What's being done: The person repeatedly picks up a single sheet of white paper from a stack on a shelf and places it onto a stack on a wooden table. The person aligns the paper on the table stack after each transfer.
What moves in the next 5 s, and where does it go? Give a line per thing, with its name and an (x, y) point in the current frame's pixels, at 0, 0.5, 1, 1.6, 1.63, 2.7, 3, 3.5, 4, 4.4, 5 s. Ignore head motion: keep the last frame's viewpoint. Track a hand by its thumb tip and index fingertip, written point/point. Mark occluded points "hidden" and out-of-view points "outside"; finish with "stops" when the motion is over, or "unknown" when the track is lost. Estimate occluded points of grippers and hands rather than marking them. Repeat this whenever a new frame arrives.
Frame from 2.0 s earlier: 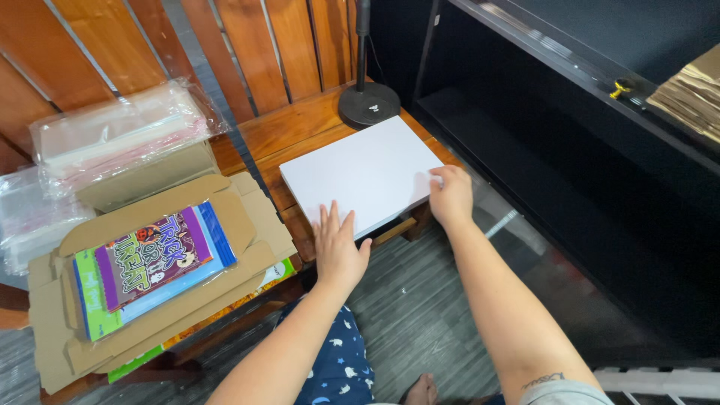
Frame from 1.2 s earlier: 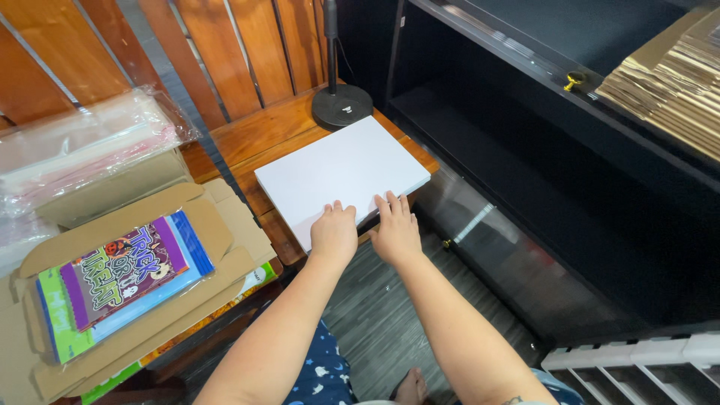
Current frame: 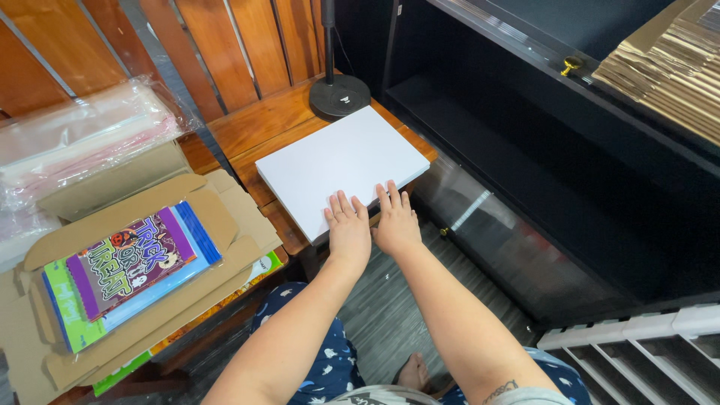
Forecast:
left hand: (358, 224)/(354, 199) (375, 213)/(363, 207) (380, 225)/(366, 216) (413, 212)/(397, 213) (418, 213)/(405, 214) (708, 42)/outside (709, 41)/outside outside outside outside (719, 13)/(699, 23)
right hand: (372, 232)/(380, 188) (364, 225)/(376, 187) (364, 220)/(374, 185) (401, 204)/(397, 190) (412, 202)/(408, 190) outside outside outside outside outside outside

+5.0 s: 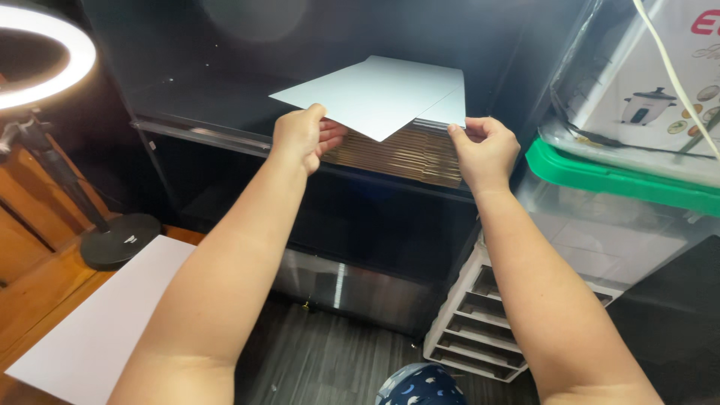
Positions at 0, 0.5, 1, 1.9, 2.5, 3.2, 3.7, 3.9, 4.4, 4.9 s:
glossy white paper sheet: (362, 96) (329, 101) (325, 110) (230, 153) (126, 248) (125, 290) (137, 301) (140, 306) stops
left hand: (324, 111)/(326, 115) (252, 116)/(243, 123) (227, 132)/(210, 120) (107, 192)/(118, 160) (5, 320)/outside (56, 374)/(8, 368) (74, 371)/(34, 368) (77, 374)/(42, 371) (116, 368)/(55, 380) (124, 369)/(66, 384)
right hand: (454, 128)/(464, 122) (459, 125)/(470, 119) (445, 120)/(446, 118) (340, 163)/(346, 147) (245, 225)/(252, 211) (224, 247)/(221, 235) (226, 256)/(223, 246) (229, 260)/(227, 250) stops

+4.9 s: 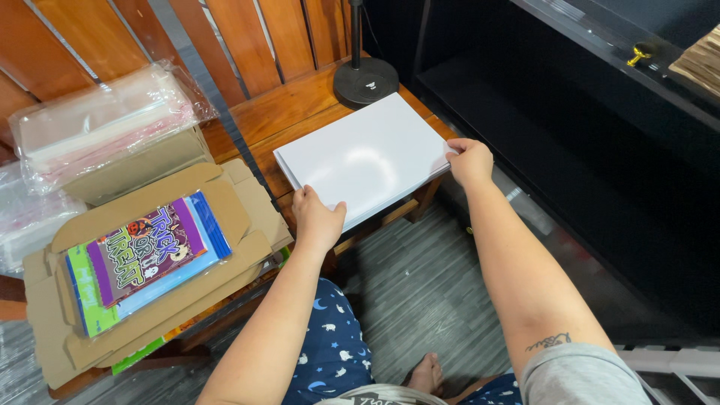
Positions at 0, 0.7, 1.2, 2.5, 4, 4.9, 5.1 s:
glossy white paper sheet: (363, 158) (363, 155) (361, 157) (382, 160) stops
left hand: (344, 206)/(306, 190) (357, 216)/(351, 197) (351, 220)/(344, 199) (352, 219)/(345, 200) (708, 85)/(701, 73) outside outside
right hand: (450, 155)/(451, 143) (404, 188)/(401, 181) (428, 177)/(455, 146) (428, 190)/(414, 171) outside outside outside

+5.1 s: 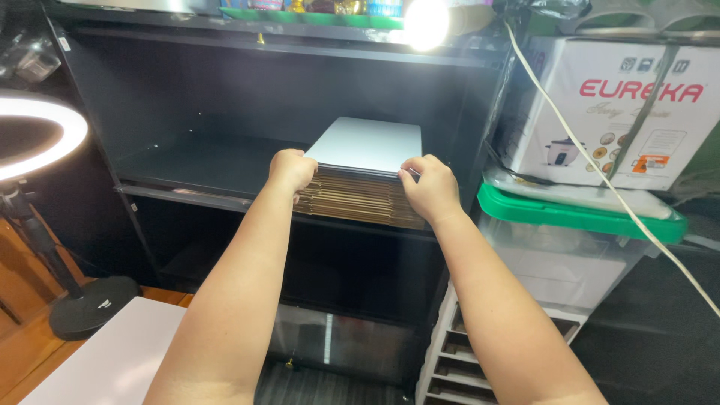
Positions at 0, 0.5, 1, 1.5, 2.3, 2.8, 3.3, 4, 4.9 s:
glossy white paper sheet: (369, 144) (370, 143) (369, 141) (367, 142) (308, 167) (298, 176) (287, 184) (228, 208) (80, 351)
left hand: (316, 174)/(303, 157) (304, 148)/(308, 152) (353, 152)/(351, 162) (351, 155)/(355, 162) (260, 178)/(258, 185) (221, 201)/(203, 195) (188, 204)/(171, 188) (122, 239)/(106, 210) outside
right hand: (402, 172)/(402, 170) (403, 173)/(402, 170) (400, 174)/(398, 172) (404, 171)/(410, 164) (362, 183)/(359, 187) (298, 207)/(292, 209) (388, 187)/(389, 184) (326, 213)/(335, 204) (200, 296)/(196, 282)

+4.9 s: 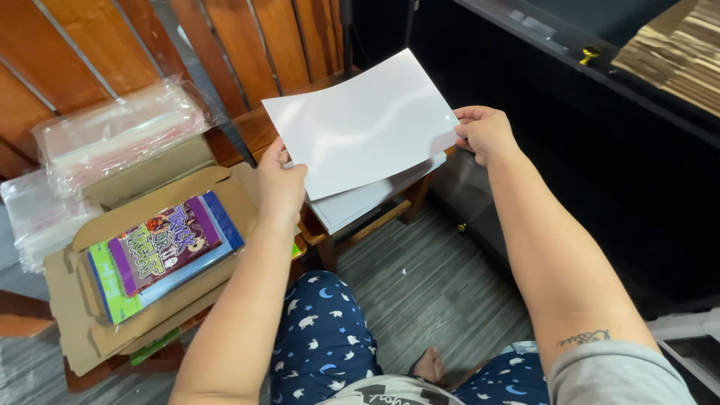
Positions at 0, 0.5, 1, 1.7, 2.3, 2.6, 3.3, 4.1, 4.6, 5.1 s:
glossy white paper sheet: (362, 127) (366, 150) (365, 154) (362, 158) (362, 158) (361, 158) (363, 156) stops
left hand: (308, 165)/(282, 136) (346, 192)/(307, 163) (344, 196)/(310, 170) (349, 210)/(321, 186) (351, 213)/(323, 190) (351, 215)/(322, 192) (362, 206)/(355, 192) (357, 196)/(354, 199) (359, 198)/(354, 194) (365, 201)/(355, 190)
right hand: (455, 129)/(457, 113) (440, 140)/(440, 128) (439, 143)/(437, 134) (440, 150)/(438, 142) (440, 147)/(436, 140) (439, 148)/(432, 142) (393, 184)/(394, 177) (399, 194)/(395, 177) (402, 196)/(397, 179) (391, 207)/(398, 180)

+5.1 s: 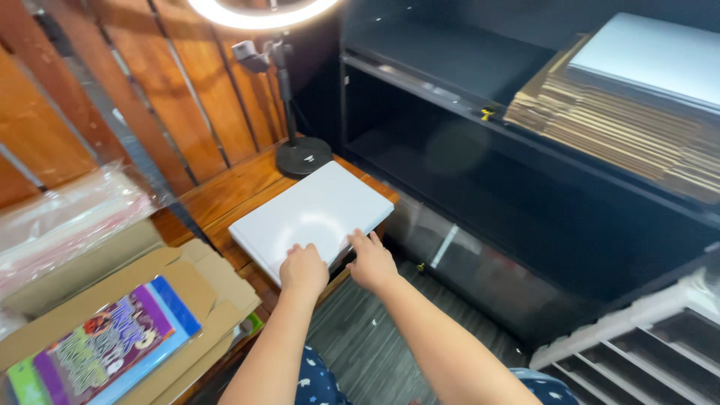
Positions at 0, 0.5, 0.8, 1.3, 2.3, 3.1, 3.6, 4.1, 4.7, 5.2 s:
glossy white paper sheet: (658, 56) (658, 56) (658, 56) (658, 56) (658, 56) outside outside outside outside outside
left hand: (322, 265)/(310, 255) (354, 265)/(340, 261) (440, 217)/(433, 198) (596, 109)/(583, 67) (609, 81)/(582, 70) (675, 36)/(638, 51) (660, 71)/(640, 70) (637, 89)/(624, 94) (611, 82)/(593, 85) (528, 90)/(493, 81)
right hand: (348, 267)/(351, 239) (553, 164)/(552, 166) outside outside outside outside outside outside outside (564, 108)/(558, 112)

